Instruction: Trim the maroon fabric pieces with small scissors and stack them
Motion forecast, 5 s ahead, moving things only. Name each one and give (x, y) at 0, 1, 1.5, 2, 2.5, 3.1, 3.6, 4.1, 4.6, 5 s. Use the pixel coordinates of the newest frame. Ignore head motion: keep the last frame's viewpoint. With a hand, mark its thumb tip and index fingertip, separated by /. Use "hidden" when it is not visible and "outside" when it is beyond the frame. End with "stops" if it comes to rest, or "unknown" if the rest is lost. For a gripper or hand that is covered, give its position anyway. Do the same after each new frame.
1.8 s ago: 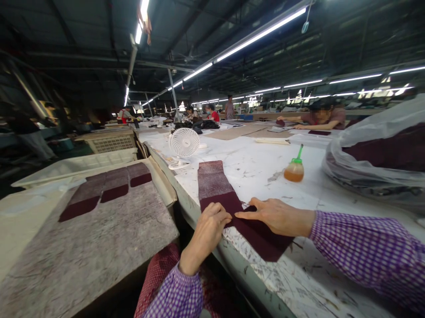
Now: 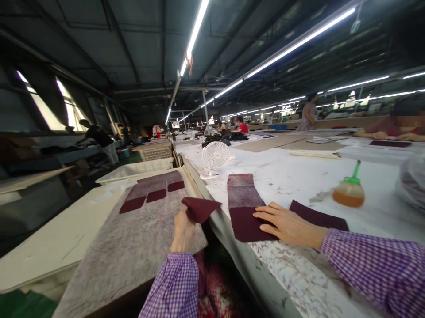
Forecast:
maroon fabric piece: (201, 209) (321, 291) (323, 273) (317, 269) (316, 271) (315, 271) (309, 270) (304, 268) (320, 225) (332, 234)
maroon fabric piece: (251, 223) (251, 223) (251, 223) (251, 223) (251, 223) (251, 223) (251, 223) (251, 223) (251, 223) (263, 221)
left hand: (191, 204)/(191, 204) (267, 228)/(274, 224) (285, 235)/(292, 234) (280, 234)/(291, 232) (281, 235)/(293, 235) (281, 234)/(292, 241) (265, 238)/(271, 242) (256, 238)/(261, 233) (268, 235)/(267, 235) (251, 219)/(255, 224)
right hand: (261, 226)/(253, 216) (300, 250)/(275, 224) (298, 233)/(288, 225) (308, 225)/(301, 227) (306, 229)/(304, 232) (312, 234)/(295, 233) unknown

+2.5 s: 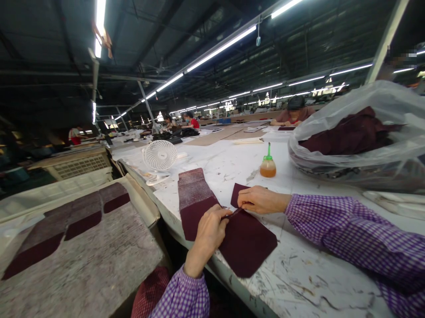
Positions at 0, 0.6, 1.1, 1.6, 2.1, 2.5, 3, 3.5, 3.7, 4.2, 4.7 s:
maroon fabric piece: (246, 242) (246, 243) (242, 245) (241, 243) (251, 200) (255, 205) (252, 193) stops
maroon fabric piece: (196, 217) (196, 217) (196, 217) (196, 217) (196, 217) (204, 215) (161, 210) (167, 222) (198, 224) (236, 251) (240, 249)
left hand: (225, 219)/(235, 215) (225, 219)/(235, 221) (212, 229)/(218, 229) (204, 232)/(208, 225) (215, 224)/(216, 224) (200, 214)/(204, 218) (151, 215)/(148, 213) (170, 215)/(169, 217) (206, 231)/(211, 235) (222, 213)/(226, 208) (229, 216)/(237, 219)

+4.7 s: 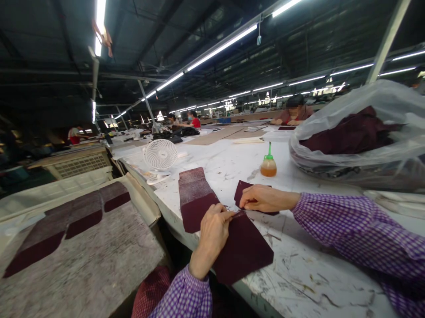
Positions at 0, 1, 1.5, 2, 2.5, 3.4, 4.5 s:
maroon fabric piece: (242, 246) (241, 247) (239, 246) (238, 248) (235, 253) (242, 228) (255, 189)
left hand: (230, 214)/(238, 218) (227, 217)/(237, 220) (209, 225)/(216, 226) (206, 225)/(210, 227) (198, 224)/(204, 223) (215, 223)/(212, 216) unknown
right hand: (247, 206)/(244, 209) (247, 216)/(235, 219) (245, 218)/(230, 223) (241, 217)/(214, 223) (230, 221)/(211, 220) (243, 203)/(242, 206) (210, 211)/(205, 206)

